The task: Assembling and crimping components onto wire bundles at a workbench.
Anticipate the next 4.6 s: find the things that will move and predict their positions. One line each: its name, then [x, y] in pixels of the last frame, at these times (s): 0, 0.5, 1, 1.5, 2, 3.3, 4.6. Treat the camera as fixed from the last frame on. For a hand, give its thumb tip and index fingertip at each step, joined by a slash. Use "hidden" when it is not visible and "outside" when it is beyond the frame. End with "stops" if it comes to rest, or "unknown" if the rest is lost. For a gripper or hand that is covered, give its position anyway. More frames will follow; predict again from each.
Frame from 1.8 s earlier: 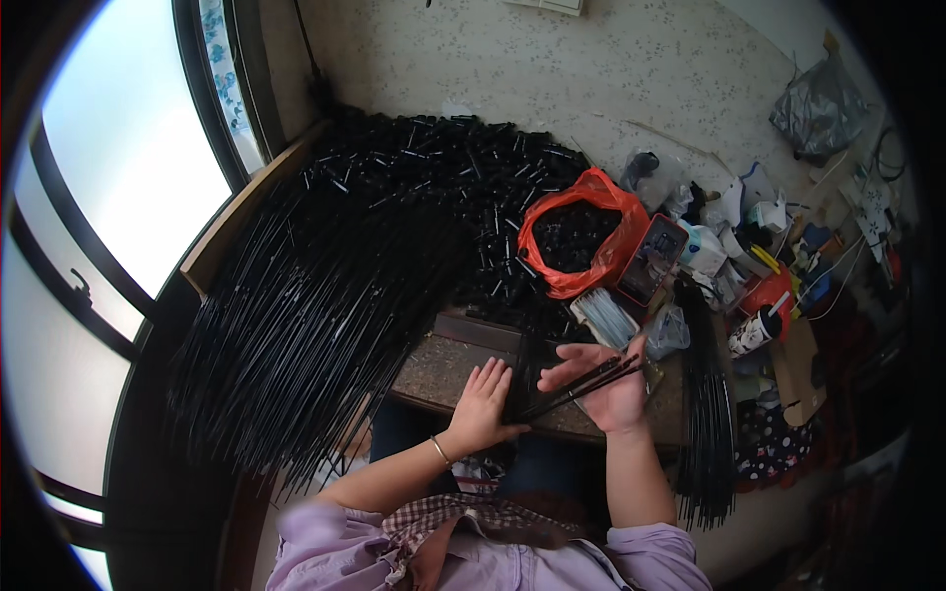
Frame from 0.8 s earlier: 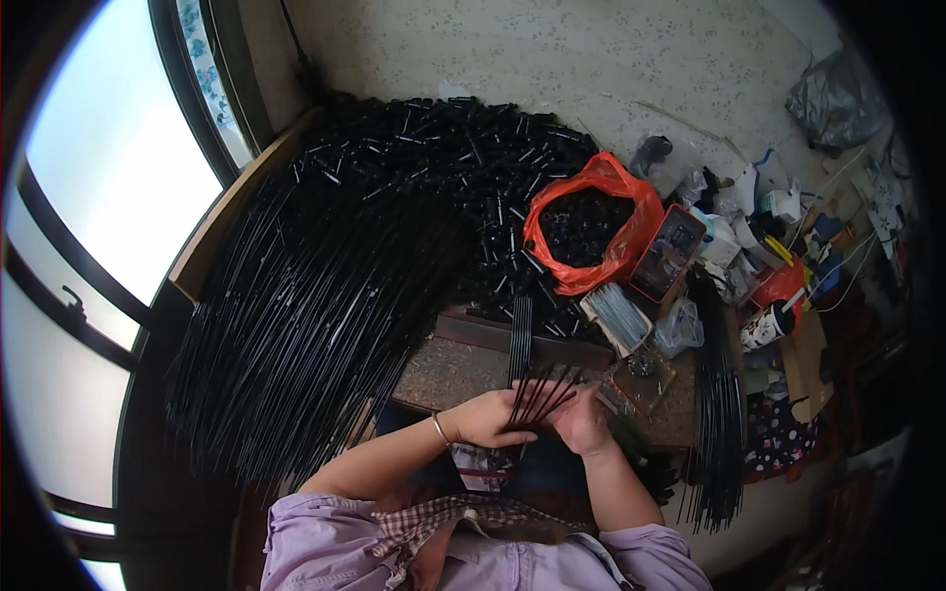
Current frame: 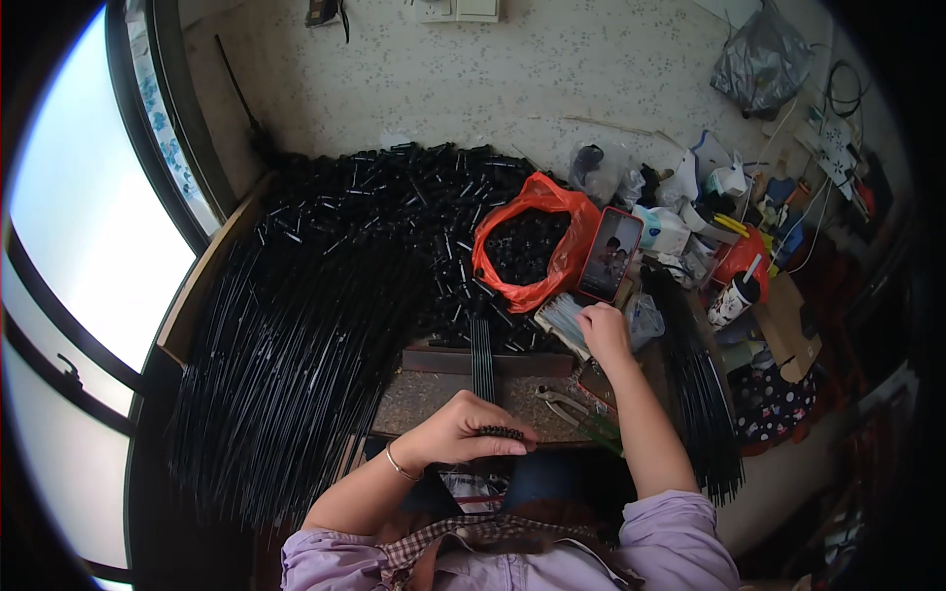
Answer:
thin silver tie wire: hidden hidden [537, 406] [527, 420] [501, 432] hidden hidden
left hand: [520, 453]/[531, 439] [517, 425]/[529, 410] [525, 422]/[530, 405] [535, 448]/[535, 422] [518, 454]/[519, 413] [474, 460]/[494, 421] [473, 477]/[493, 420]
right hand: [575, 317]/[576, 316] [582, 325]/[584, 321] [568, 414]/[556, 405] [560, 426]/[542, 416] [541, 432]/[518, 420] [526, 358]/[519, 356] [513, 350]/[511, 342]

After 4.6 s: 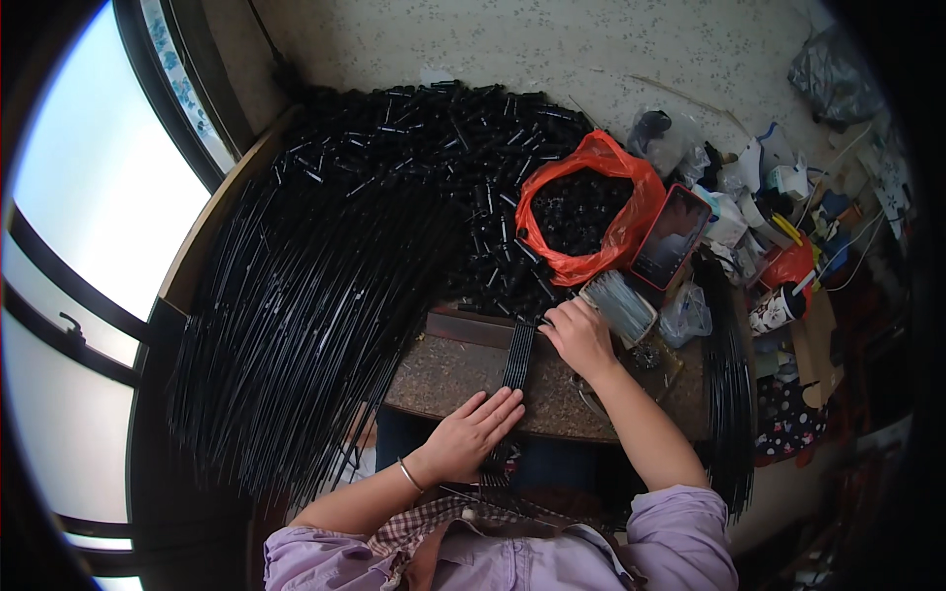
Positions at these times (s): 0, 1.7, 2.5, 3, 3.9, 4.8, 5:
bundle of black umbrella ribs: [513, 384] [513, 396] [517, 397] [509, 439] [460, 372] [518, 450] [523, 445]
thin silver tie wire: [522, 325] [526, 332] [541, 332] hidden hidden hidden hidden
left hand: [490, 460]/[522, 404] [485, 462]/[522, 416] [485, 464]/[523, 417] [512, 484]/[516, 422] [495, 377]/[503, 392] [540, 422]/[548, 416] [517, 527]/[553, 508]
right hand: [554, 326]/[553, 317] [576, 337]/[567, 333] [579, 337]/[578, 331] [545, 462]/[508, 399] [495, 477]/[478, 464] [527, 428]/[507, 424] [536, 416]/[522, 409]

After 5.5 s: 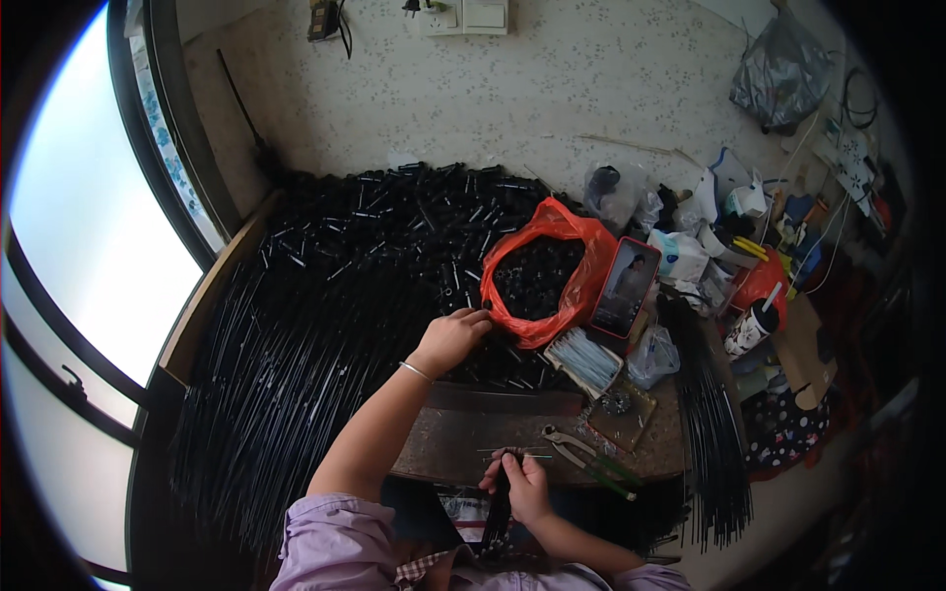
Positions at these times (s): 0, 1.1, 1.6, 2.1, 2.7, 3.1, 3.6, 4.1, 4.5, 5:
bundle of black umbrella ribs: [498, 510] [495, 550] [491, 554] stops
thin silver tie wire: [504, 449] [504, 477] [505, 478] [502, 479] [501, 483] [498, 482] [496, 479] [492, 484] [489, 485] [480, 487]
short black plastic hub: hidden [459, 441] [481, 479] stops
long black plastic runner sleeve: hidden [432, 439] [442, 480] [438, 477] [437, 474] [434, 476] [434, 477] [455, 494] [441, 490] [446, 487]
left hand: [482, 339]/[489, 325] [461, 431]/[463, 432] [474, 488]/[477, 472] [474, 493]/[479, 477] [472, 489]/[475, 471] [471, 490]/[472, 474] [470, 489]/[471, 468] [490, 496]/[480, 476] [479, 501]/[478, 476] [476, 498]/[477, 483]
right hand: [508, 455]/[496, 457] [514, 481]/[508, 481] [513, 483]/[504, 481] [501, 486]/[505, 478] [496, 491]/[499, 482] [494, 489]/[499, 482] [492, 488]/[498, 480] [498, 488]/[502, 480] [493, 490]/[494, 485] [496, 496]/[478, 487]

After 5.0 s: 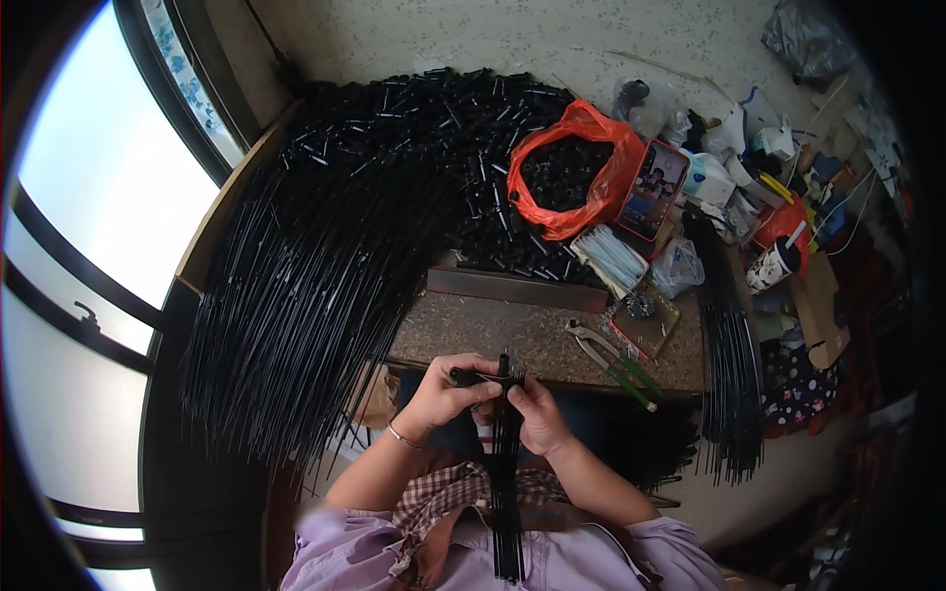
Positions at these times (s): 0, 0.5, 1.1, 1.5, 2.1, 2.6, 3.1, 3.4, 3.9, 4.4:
bundle of black umbrella ribs: [504, 455] [503, 461] [507, 462] [503, 469] [504, 459] [503, 459] [501, 467] [502, 463] [501, 461] [524, 421]
long black plastic runner sleeve: [464, 377] [458, 378] [465, 367] [444, 341] [505, 345] [498, 359] [514, 364] [505, 363] [528, 377] [557, 346]
left hand: [495, 390]/[497, 374] [488, 401]/[488, 388] [495, 386]/[509, 363] [460, 333]/[498, 324] [513, 354]/[513, 333] [511, 365]/[498, 358] [506, 380]/[494, 380] [505, 379]/[491, 371] [505, 407]/[514, 385] [505, 388]/[515, 342]
right hand: [516, 389]/[496, 381] [511, 396]/[490, 394] [518, 396]/[508, 392] [506, 399]/[499, 400] [513, 390]/[505, 391] [509, 400]/[497, 397] [522, 403]/[508, 395] [516, 402]/[502, 395] [530, 408]/[513, 397] [535, 393]/[527, 382]

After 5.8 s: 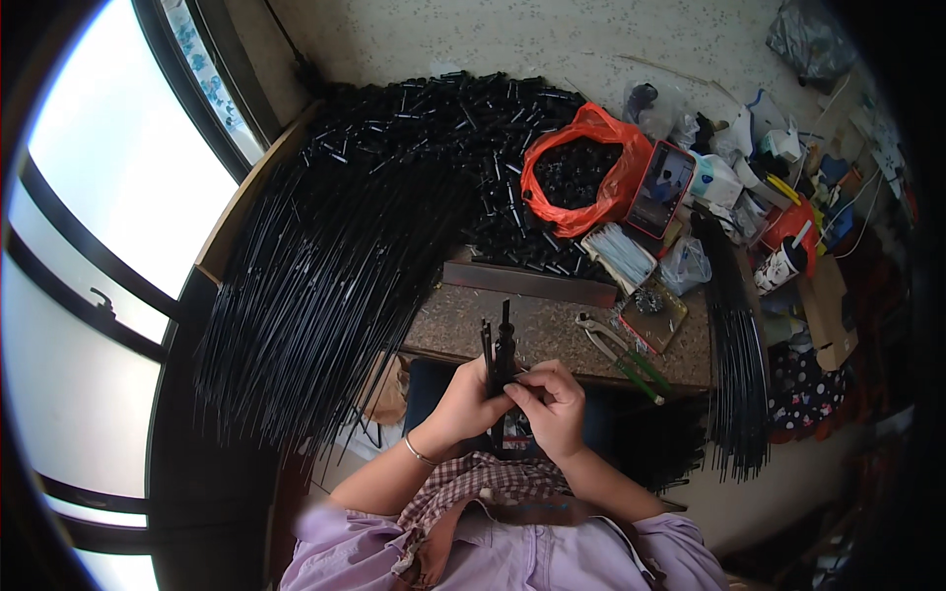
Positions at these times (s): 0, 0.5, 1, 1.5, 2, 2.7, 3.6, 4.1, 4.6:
bundle of black umbrella ribs: [497, 377] [496, 362] [499, 347] [444, 318] [471, 349] [447, 327] [461, 331] [440, 342] [428, 350]
green-handled pincers: [622, 355] [622, 355] [624, 350] [582, 385] [555, 438] [582, 374] [551, 414] [544, 397] [585, 357]
long black plastic runner sleeve: [506, 343] [493, 330] [510, 320] [501, 320] [487, 319] [470, 298] [491, 293] [438, 301] [423, 325]
left hand: [518, 392]/[517, 372] [518, 377]/[517, 363] [533, 362]/[529, 334] [505, 398]/[446, 240] [532, 438]/[523, 301] [523, 412]/[493, 320] [526, 393]/[494, 339] [524, 383]/[497, 338] [480, 385]/[471, 359]
right hand: [504, 392]/[523, 383] [514, 374]/[529, 359] [628, 391]/[634, 364] [609, 432]/[616, 427] [567, 478]/[548, 462] [567, 443]/[566, 427] [560, 453]/[533, 406] [535, 433]/[542, 416] [599, 435]/[600, 410]

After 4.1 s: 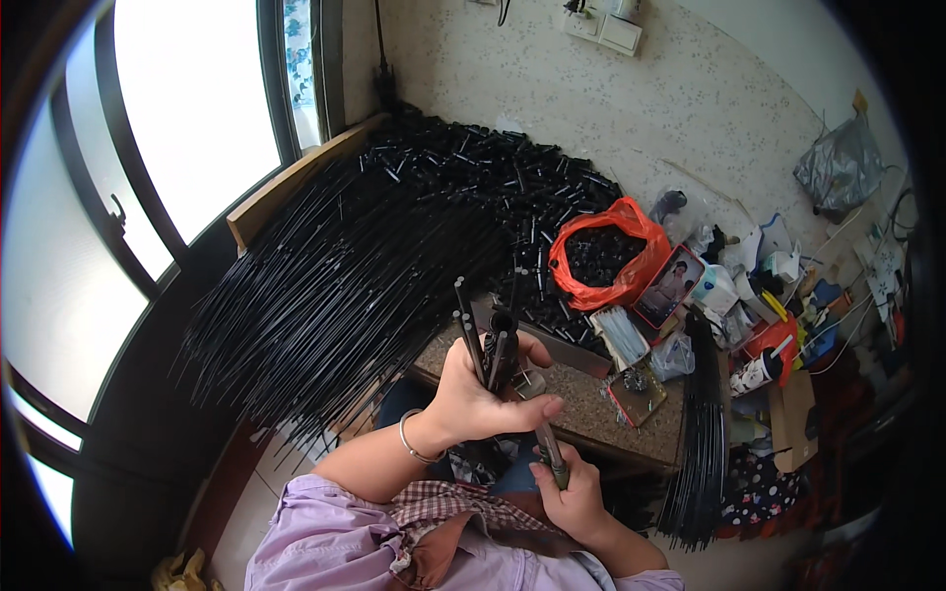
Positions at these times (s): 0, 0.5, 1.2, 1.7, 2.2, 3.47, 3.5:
bundle of black umbrella ribs: [494, 362] [484, 366] [486, 363] [556, 390] [534, 379] [504, 369] [506, 373]
green-handled pincers: [545, 436] [591, 408] [587, 423] [604, 441] [595, 439] [547, 466] [548, 467]
long black plastic runner sleeve: [503, 328] [486, 344] [496, 339] [593, 373] [560, 354] [528, 352] [533, 357]
left hand: [557, 409]/[541, 370] [522, 404]/[516, 382] [523, 403]/[504, 378] [566, 419]/[563, 360] [555, 411]/[563, 359] [536, 451]/[542, 363] [533, 456]/[545, 371]
right hand: [532, 465]/[540, 452] [590, 474]/[593, 454] [633, 459]/[634, 444] [609, 472]/[605, 462] [606, 472]/[610, 458] [565, 474]/[565, 455] [562, 474]/[562, 455]

